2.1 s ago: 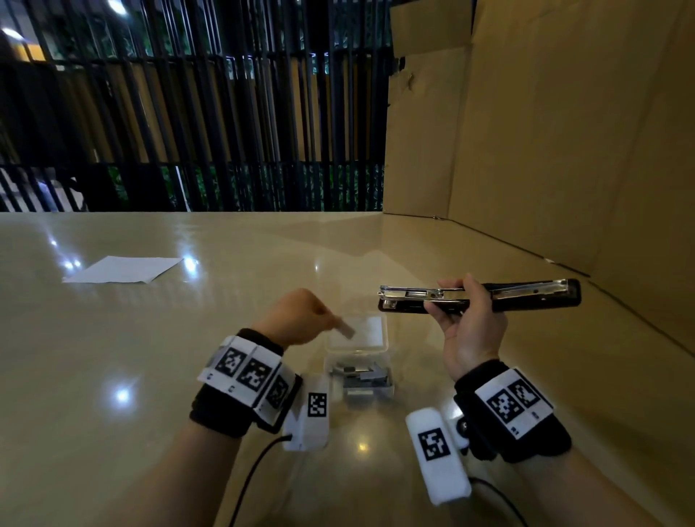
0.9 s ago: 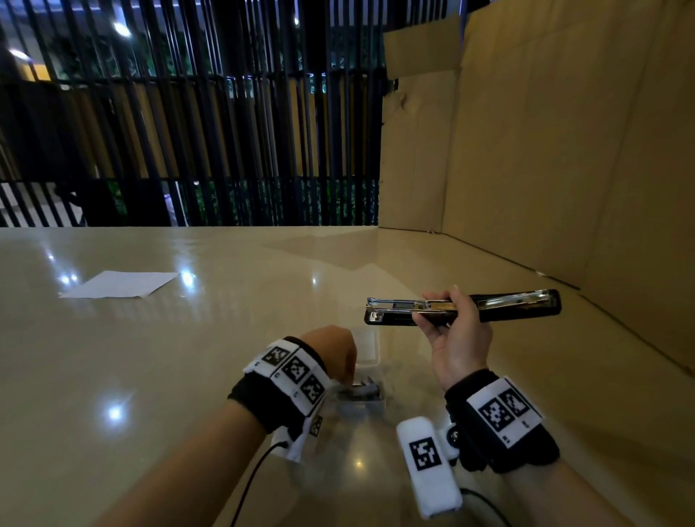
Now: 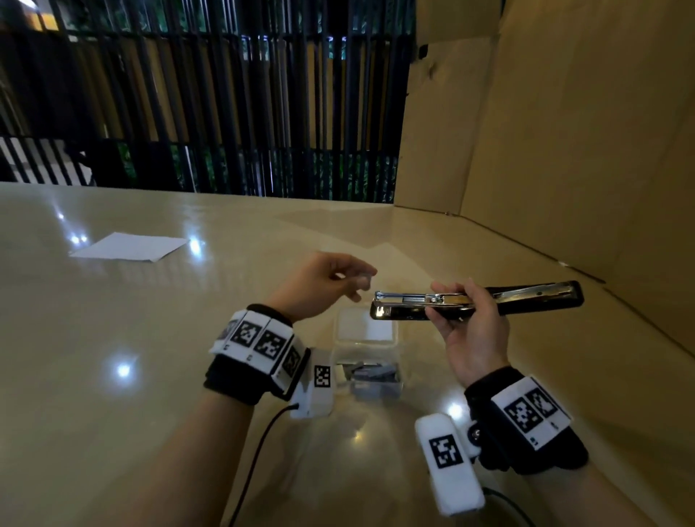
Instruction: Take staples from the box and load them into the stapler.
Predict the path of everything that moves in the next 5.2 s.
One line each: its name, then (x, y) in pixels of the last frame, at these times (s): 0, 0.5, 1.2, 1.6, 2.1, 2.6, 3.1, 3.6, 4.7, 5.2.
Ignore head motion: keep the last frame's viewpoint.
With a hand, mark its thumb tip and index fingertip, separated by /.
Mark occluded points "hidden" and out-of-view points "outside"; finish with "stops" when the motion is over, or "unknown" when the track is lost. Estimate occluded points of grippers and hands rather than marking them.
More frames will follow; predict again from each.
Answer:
black and chrome stapler: (477, 301) (478, 296) (479, 296) (480, 294) (483, 281) (517, 279) (536, 278) (533, 279) (530, 276) (526, 276)
strip of staples: (364, 279) (394, 290) (395, 292) hidden hidden hidden hidden hidden hidden hidden
left hand: (366, 277)/(376, 270) (392, 290)/(399, 283) (414, 298)/(418, 284) (417, 307)/(419, 277) (382, 300)/(381, 284) (381, 359)/(375, 355) (374, 348)/(371, 344) (373, 361)/(374, 356) (362, 348)/(366, 335) (364, 332)/(364, 326)
right hand: (462, 279)/(454, 289) (462, 273)/(452, 282) (459, 274)/(448, 283) (463, 271)/(450, 278) (457, 267)/(446, 279) (493, 264)/(489, 271) (513, 261)/(507, 269) (511, 260)/(506, 269) (510, 256)/(503, 265) (507, 257)/(500, 265)

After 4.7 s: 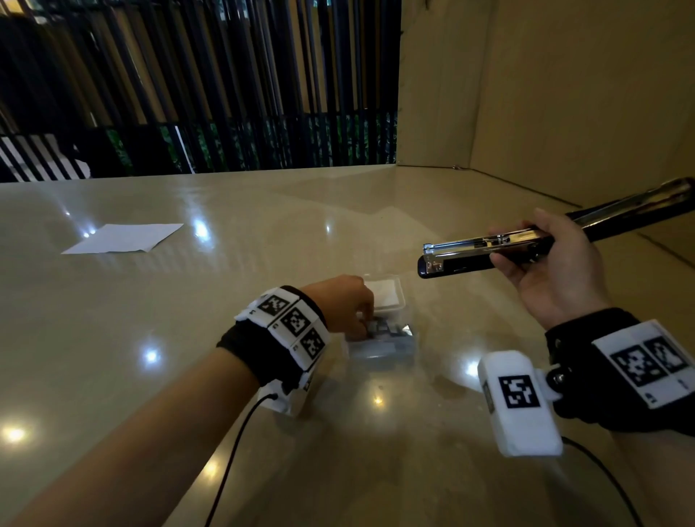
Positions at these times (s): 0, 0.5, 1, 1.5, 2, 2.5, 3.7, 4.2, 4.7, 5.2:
black and chrome stapler: (557, 231) (552, 232) (548, 232) (553, 231) (552, 232) (549, 232) (535, 226) (535, 234) stops
strip of staples: hidden hidden hidden hidden hidden hidden (392, 240) (348, 310) hidden hidden
left hand: (367, 328)/(371, 313) (367, 311)/(368, 303) (380, 311)/(377, 305) (397, 306)/(392, 309) (357, 327)/(353, 310) (361, 323)/(362, 305) (390, 244)/(392, 232) (345, 310)/(350, 297) (366, 308)/(374, 304) (351, 311)/(358, 311)
right hand: (531, 210)/(524, 222) (528, 211)/(520, 222) (521, 213)/(516, 223) (529, 210)/(521, 220) (525, 211)/(517, 222) (521, 211)/(515, 223) (506, 206)/(494, 219) (505, 216)/(494, 229) (506, 214)/(495, 225) (510, 211)/(502, 220)

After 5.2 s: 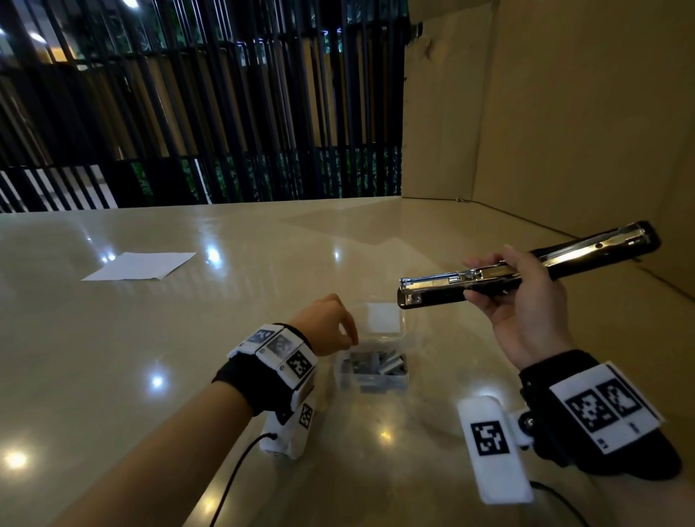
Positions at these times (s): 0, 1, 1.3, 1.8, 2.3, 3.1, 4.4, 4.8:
black and chrome stapler: (528, 267) (530, 259) (519, 262) (504, 269) (489, 277) (486, 281) (476, 280) (503, 276)
left hand: (352, 341)/(359, 341) (420, 270)/(432, 252) (423, 291)/(430, 289) (429, 283)/(437, 281) (427, 282)/(436, 281) (415, 301)/(419, 306) (427, 293)/(433, 261) (357, 339)/(367, 335)
right hand: (501, 248)/(493, 257) (491, 241)/(476, 252) (481, 244)/(465, 255) (475, 249)/(462, 260) (461, 260)/(448, 270) (458, 264)/(448, 274) (449, 266)/(436, 280) (477, 263)/(468, 272)

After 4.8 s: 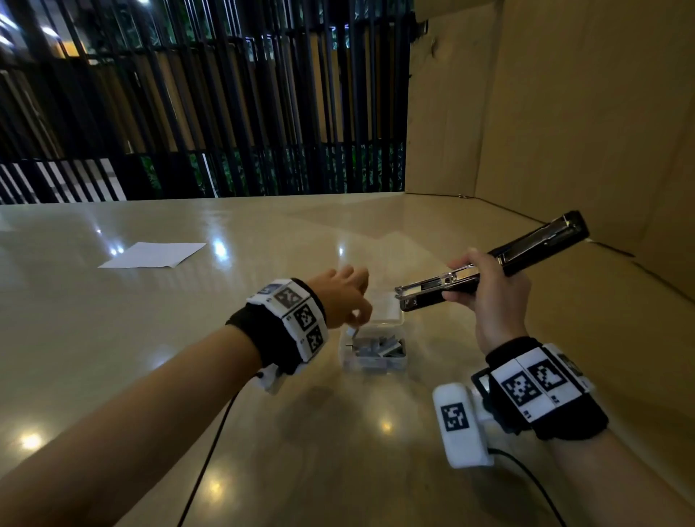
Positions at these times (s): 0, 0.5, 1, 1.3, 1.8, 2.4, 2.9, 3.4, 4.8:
black and chrome stapler: (492, 263) (497, 263) (497, 263) (493, 267) (492, 273) (488, 275) stops
strip of staples: hidden hidden (374, 311) (377, 302) (377, 268) hidden hidden (390, 268) (409, 274)
left hand: (358, 321)/(367, 318) (381, 338)/(382, 333) (367, 305)/(376, 304) (375, 295)/(380, 296) (369, 268)/(377, 259) (359, 261)/(375, 271) (374, 255)/(388, 261) (386, 270)/(389, 260) (399, 264)/(404, 262)

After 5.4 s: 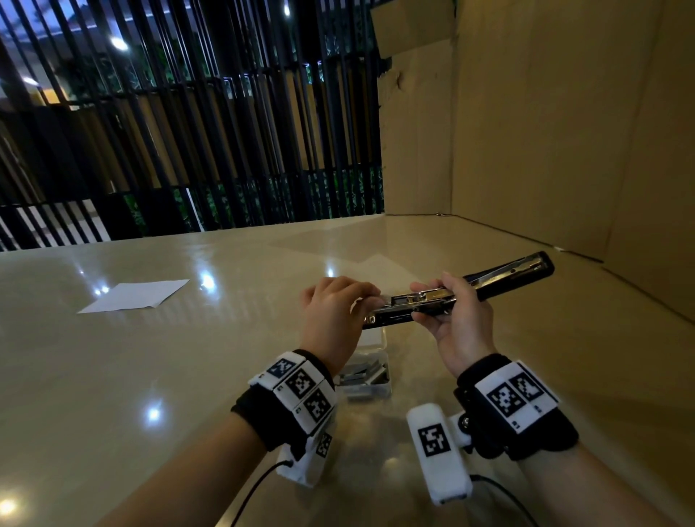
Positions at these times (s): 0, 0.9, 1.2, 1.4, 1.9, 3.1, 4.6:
black and chrome stapler: (457, 291) (452, 293) (437, 296) (425, 301) (427, 303) (442, 296) (438, 296)
left hand: (383, 291)/(379, 292) (394, 300)/(391, 293) (371, 288)/(375, 315) (380, 314)/(384, 336) (390, 324)/(392, 341) (393, 325)/(406, 324) (395, 321)/(407, 340)
right hand: (441, 274)/(433, 283) (433, 275)/(426, 286) (431, 274)/(425, 285) (418, 278)/(408, 291) (418, 281)/(411, 295) (433, 277)/(425, 291) (426, 277)/(417, 294)

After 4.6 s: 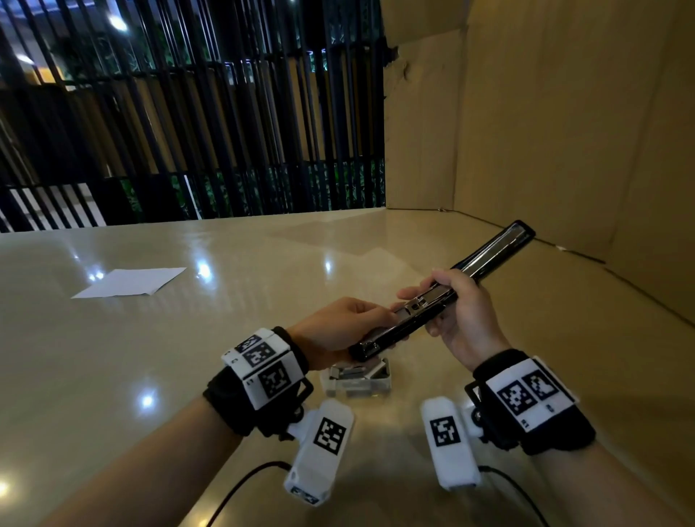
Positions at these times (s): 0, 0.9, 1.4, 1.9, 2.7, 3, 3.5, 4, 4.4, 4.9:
black and chrome stapler: (443, 292) (449, 289) (446, 294) (454, 295) (453, 296) (471, 294) (473, 293) (467, 291) (468, 280) (467, 276)
left hand: (398, 316)/(410, 336) (370, 336)/(382, 331) (374, 340)/(382, 335) (374, 348)/(377, 347) (388, 308)/(394, 312) (352, 361)/(355, 358) (346, 361)/(352, 359) (372, 311)/(373, 275) (392, 328)/(420, 290) (392, 330)/(401, 265)
right hand: (431, 272)/(422, 289) (433, 275)/(425, 290) (428, 277)/(418, 295) (438, 281)/(430, 295) (438, 282)/(431, 295) (455, 283)/(450, 290) (458, 282)/(453, 288) (453, 278)/(449, 284) (453, 269)/(449, 278) (452, 264)/(441, 281)

